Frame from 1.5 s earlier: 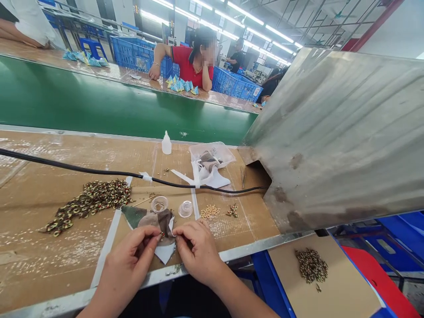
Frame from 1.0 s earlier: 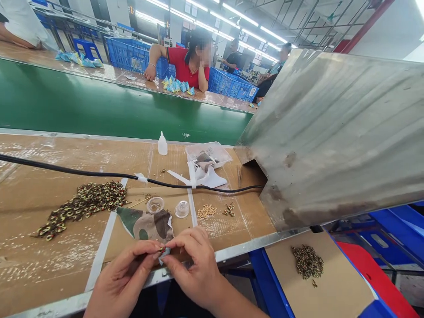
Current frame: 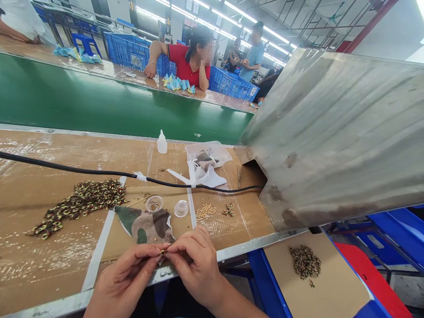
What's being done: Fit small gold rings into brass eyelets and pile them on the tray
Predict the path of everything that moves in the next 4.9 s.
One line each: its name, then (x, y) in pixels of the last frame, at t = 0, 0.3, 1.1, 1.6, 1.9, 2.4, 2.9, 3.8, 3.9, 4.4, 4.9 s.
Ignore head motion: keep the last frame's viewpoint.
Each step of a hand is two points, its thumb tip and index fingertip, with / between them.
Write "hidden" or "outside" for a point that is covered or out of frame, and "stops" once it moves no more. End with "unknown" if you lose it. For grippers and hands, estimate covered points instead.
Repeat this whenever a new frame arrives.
brass eyelet: (162, 252) (161, 250) (134, 239) (134, 239) (134, 239) (137, 239) stops
left hand: (156, 263)/(157, 257) (158, 260)/(155, 255) (130, 244)/(129, 240) (131, 243)/(135, 237) (131, 243)/(135, 237) (134, 243)/(138, 237) (136, 242)/(138, 238) stops
right hand: (169, 255)/(171, 255) (177, 252)/(175, 251) (161, 241)/(161, 243) (159, 244)/(164, 246) (160, 243)/(164, 246) (166, 239)/(165, 242) (167, 241)/(165, 245) (166, 242)/(167, 245) (169, 240)/(168, 244) (167, 243)/(166, 246) (164, 244)/(163, 246)

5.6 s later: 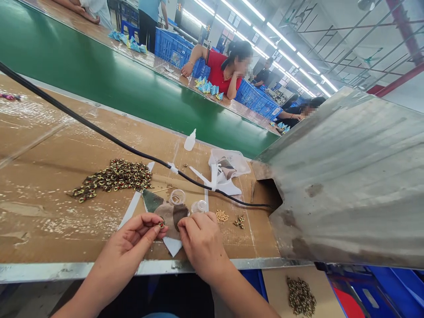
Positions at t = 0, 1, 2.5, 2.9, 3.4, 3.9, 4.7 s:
brass eyelet: (162, 224) (161, 224) (162, 224) (162, 224) (161, 223) (162, 222) (179, 241)
thin metal pin: (178, 227) (177, 229) (207, 206) (204, 204) (203, 203) (203, 204) (183, 238)
left hand: (165, 227)/(158, 223) (165, 227)/(158, 224) (167, 227)/(157, 220) (164, 227)/(156, 219) (163, 228)/(155, 220) (168, 225)/(157, 217) (181, 242)/(176, 238)
right hand: (182, 228)/(180, 233) (182, 231)/(182, 232) (212, 208)/(211, 210) (208, 202)/(209, 205) (207, 202)/(209, 206) (208, 203)/(209, 207) (188, 239)/(187, 241)

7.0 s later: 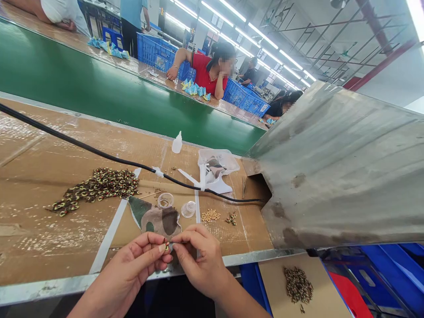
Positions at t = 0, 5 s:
left hand: (169, 245)/(164, 243) (153, 301)/(154, 299)
right hand: (178, 249)/(171, 244) (260, 248)/(252, 252)

